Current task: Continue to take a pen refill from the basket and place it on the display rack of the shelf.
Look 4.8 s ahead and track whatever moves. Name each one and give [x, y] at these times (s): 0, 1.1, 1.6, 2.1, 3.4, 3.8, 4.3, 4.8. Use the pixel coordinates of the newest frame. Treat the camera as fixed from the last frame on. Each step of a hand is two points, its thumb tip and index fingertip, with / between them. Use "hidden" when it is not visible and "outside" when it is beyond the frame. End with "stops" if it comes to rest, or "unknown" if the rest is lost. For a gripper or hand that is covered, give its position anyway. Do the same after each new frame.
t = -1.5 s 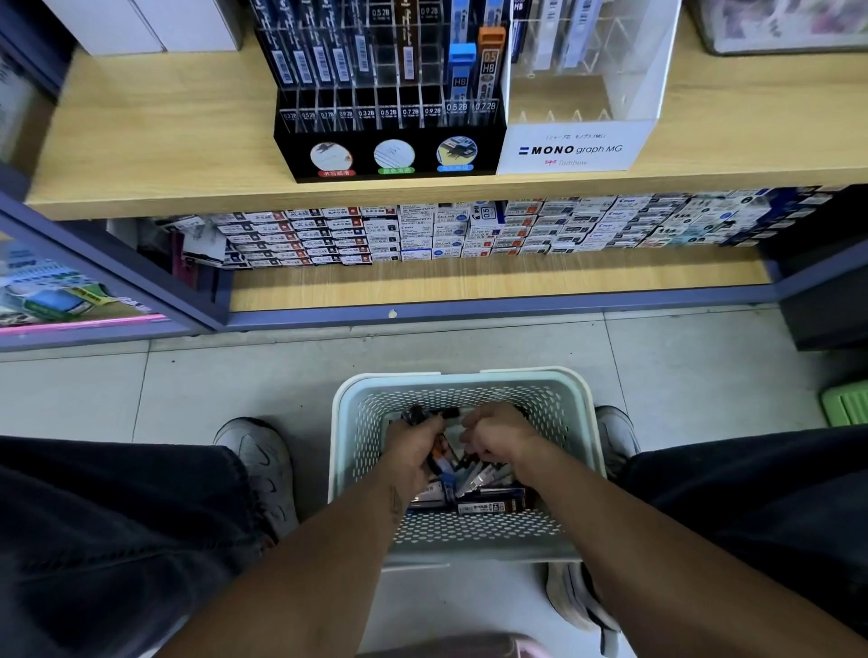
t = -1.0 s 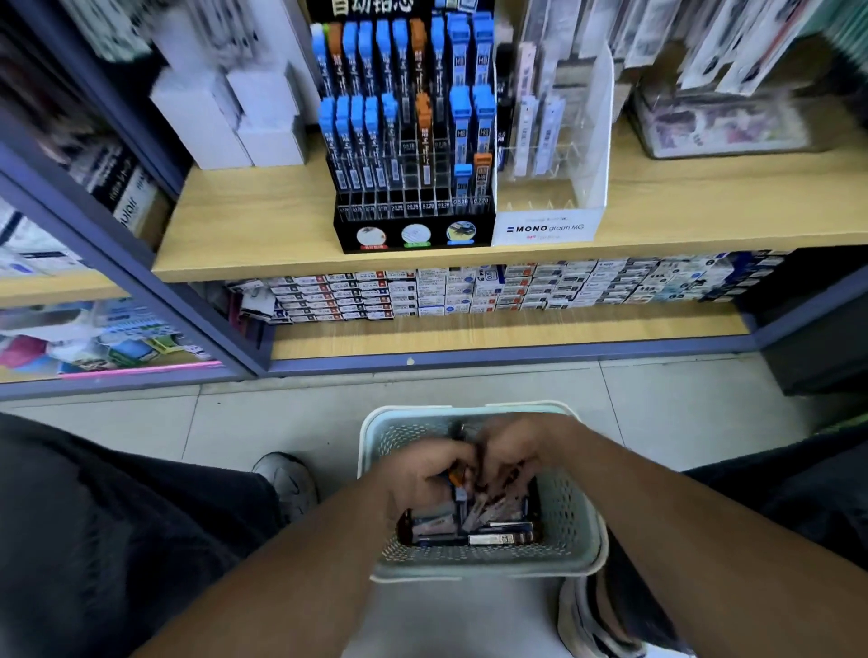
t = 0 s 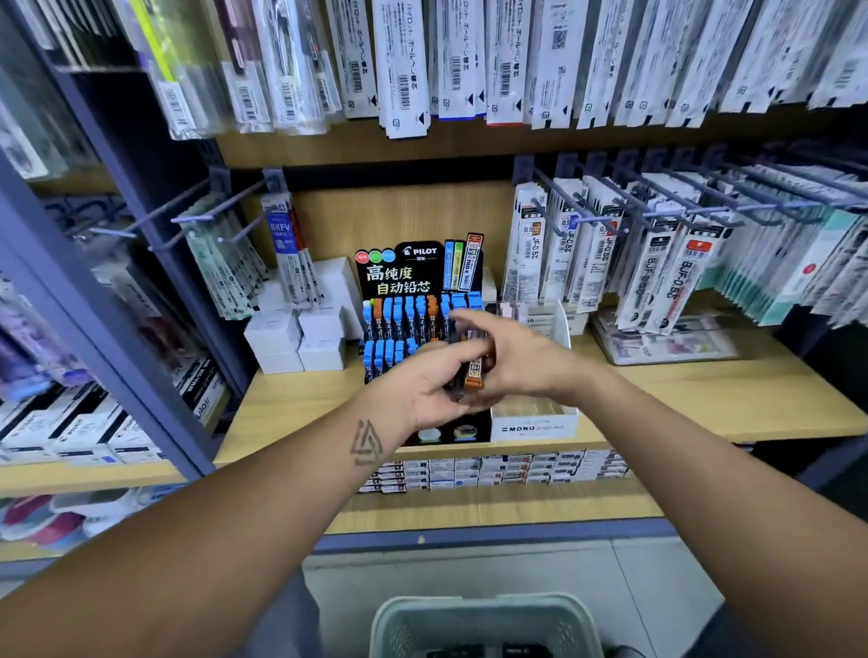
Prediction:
bunch of refill cases: [469, 369] [416, 317] [411, 335] [423, 346] [427, 339] [417, 332] [397, 313] [370, 304]
orange-capped refill case: hidden [456, 286] [494, 372] [480, 388] stops
blue-capped refill case: hidden hidden hidden hidden [478, 346] [479, 365] [461, 347] [418, 343]
left hand: [495, 345]/[499, 347] [436, 312]/[437, 311] [423, 328]/[424, 327] [446, 342]/[447, 346] [450, 351]/[446, 349] [435, 351]/[427, 342] [416, 329]/[412, 326] [389, 322]/[386, 318]
right hand: [472, 399]/[453, 313] [471, 301]/[461, 304] [502, 356]/[493, 343] [484, 366]/[478, 365] [496, 351]/[490, 353] [503, 354]/[493, 356] [484, 337]/[487, 328] [420, 320]/[420, 315]

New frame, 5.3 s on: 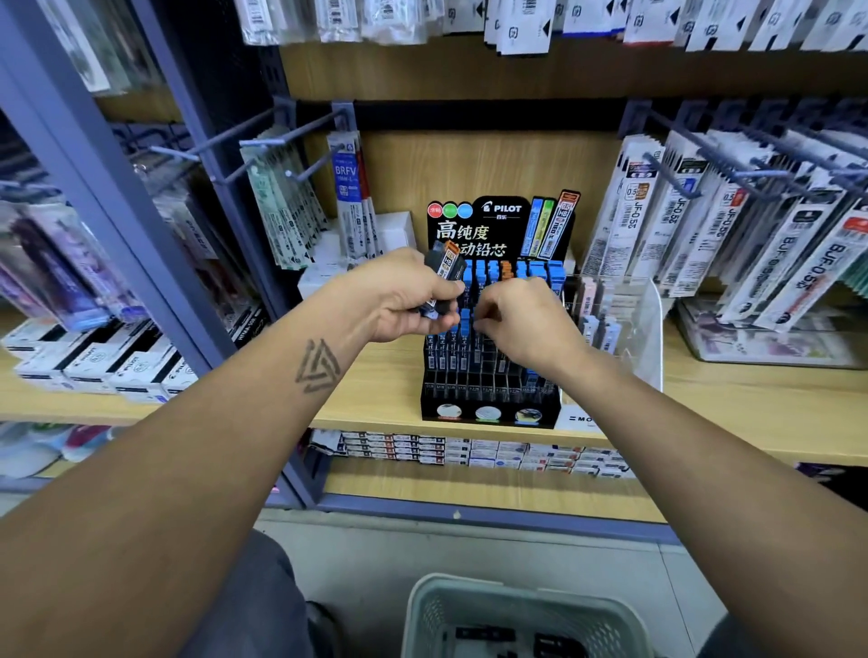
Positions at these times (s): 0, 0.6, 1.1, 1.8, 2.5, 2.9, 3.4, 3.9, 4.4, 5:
bunch of refill cases: [441, 275] [461, 294] [458, 282] [544, 292] [539, 304] [550, 320] [506, 307] [513, 324] [524, 322] [540, 318]
black refill case: hidden [481, 308] [483, 318] [586, 322] [579, 336] hidden hidden hidden hidden hidden
orange-capped refill case: hidden hidden hidden hidden hidden [563, 335] [566, 347] [554, 367] [551, 375] [551, 376]
left hand: [461, 295]/[456, 291] [481, 319]/[486, 302] [479, 305]/[481, 289] [561, 285]/[565, 293] [559, 305]/[560, 305] [583, 326]/[584, 336] [525, 309]/[520, 308] [538, 318]/[541, 322] [549, 319]/[551, 329] [566, 332]/[569, 336]
right hand: [475, 322]/[475, 322] [492, 294]/[492, 284] [490, 332]/[494, 313] [596, 309]/[590, 290] [583, 325]/[575, 323] [588, 315]/[585, 307] [588, 325]/[589, 317] [565, 349]/[557, 346] [554, 374]/[549, 367] [567, 299]/[555, 314]

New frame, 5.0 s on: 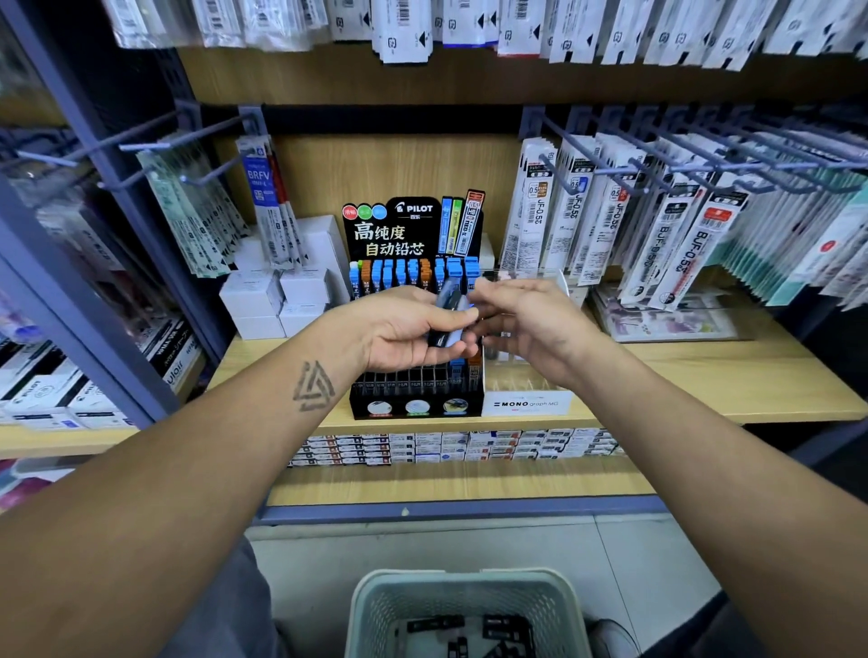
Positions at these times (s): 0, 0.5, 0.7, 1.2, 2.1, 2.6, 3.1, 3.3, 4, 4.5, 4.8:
bunch of refill cases: [450, 311] [453, 321] [454, 319] [442, 313] [446, 310] [447, 311] [447, 310] [446, 311] [450, 321] [459, 310] [468, 298]
black refill case: hidden hidden hidden [505, 282] [495, 369] stops
pale blue refill case: hidden hidden hidden hidden hidden hidden hidden hidden hidden [487, 314] [535, 277]
left hand: [474, 322]/[478, 325] [467, 312]/[480, 320] [466, 304]/[487, 318] [449, 315]/[464, 317] [453, 306]/[464, 315] [454, 307]/[465, 316] [454, 308]/[464, 316] [453, 309]/[463, 317] [458, 325]/[466, 325] [478, 323]/[472, 317] [486, 307]/[480, 303]
right hand: [474, 291]/[467, 306] [475, 315]/[474, 301] [475, 308]/[473, 295] [505, 259]/[500, 255] [499, 380]/[493, 362] [494, 376]/[496, 367] [496, 375]/[500, 367] [501, 371]/[503, 365] [488, 325]/[482, 323] [488, 314]/[496, 305] [529, 285]/[525, 286]

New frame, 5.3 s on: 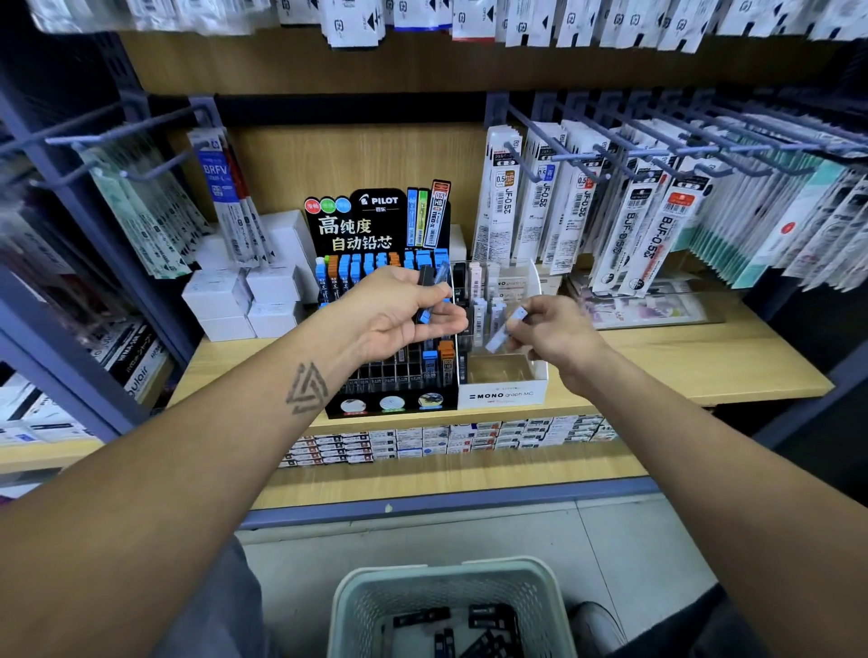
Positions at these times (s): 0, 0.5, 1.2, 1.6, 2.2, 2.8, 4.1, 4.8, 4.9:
bunch of refill cases: [429, 292] [435, 296] [434, 301] [432, 305] [376, 274] hidden hidden hidden hidden
pale blue refill case: [506, 330] [499, 361] stops
blue-capped refill case: hidden hidden hidden [446, 309] [406, 286] [371, 310] hidden hidden hidden
black refill case: hidden hidden hidden hidden hidden [312, 313] [472, 289] [487, 295] [487, 298]
left hand: [447, 297]/[419, 281] [455, 302]/[429, 289] [455, 302]/[458, 304] [440, 321]/[463, 318] [398, 294]/[398, 291] [307, 299]/[315, 298] [457, 313]/[464, 310] [480, 330]/[490, 325] [478, 327]/[484, 318]
right hand: [508, 331]/[505, 321] [508, 362]/[500, 354] [518, 336]/[514, 328] [444, 303]/[450, 293] [415, 287]/[408, 272] [380, 282]/[377, 275] [478, 277]/[475, 265] [498, 284]/[500, 283] [493, 277]/[497, 289]

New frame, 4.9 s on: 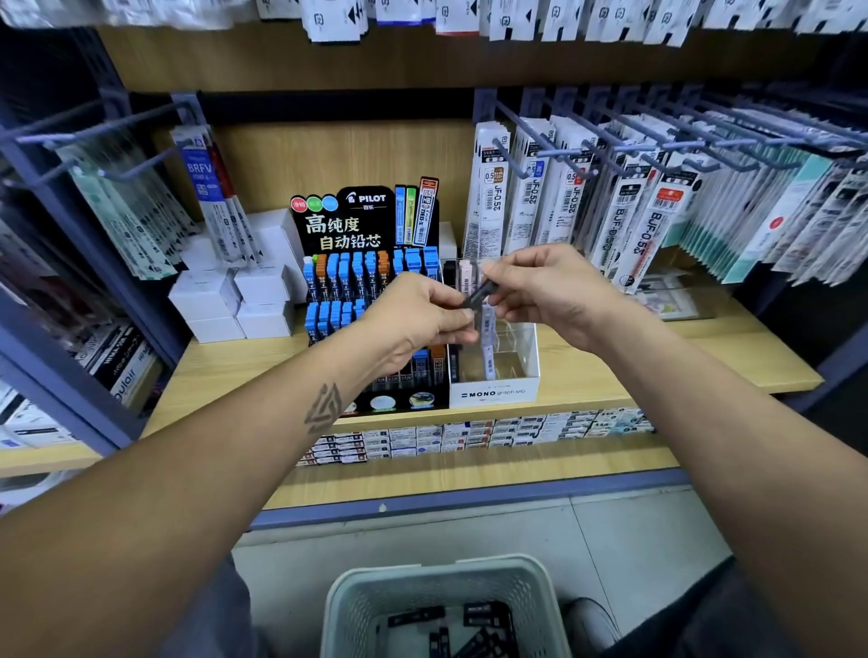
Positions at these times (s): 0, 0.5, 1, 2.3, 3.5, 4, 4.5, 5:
black refill case: [477, 296] [480, 347] [477, 364] stops
left hand: [468, 326]/[473, 316] [419, 305]/[425, 294] [413, 309]/[426, 303] [406, 643]/[405, 647] outside outside outside outside
right hand: [481, 275]/[486, 287] [491, 335]/[478, 325] [480, 345]/[466, 343] [475, 631]/[470, 631] outside outside/[452, 650] outside/[446, 630] outside/[447, 626]

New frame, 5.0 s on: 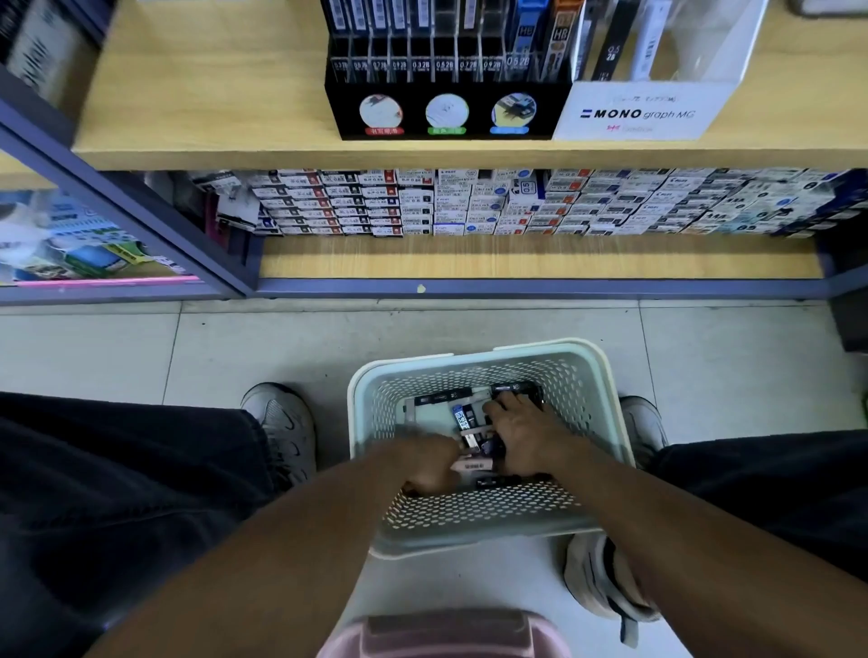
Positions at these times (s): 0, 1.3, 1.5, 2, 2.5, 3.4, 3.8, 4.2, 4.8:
bunch of refill cases: [454, 468] outside outside outside outside outside outside outside outside
pale pink refill case: [473, 464] outside outside outside outside [731, 10] [722, 14] stops
left hand: [461, 474]/[443, 475] outside outside outside outside outside outside outside outside
right hand: [498, 464]/[486, 403] outside outside outside outside [740, 9]/outside outside outside outside

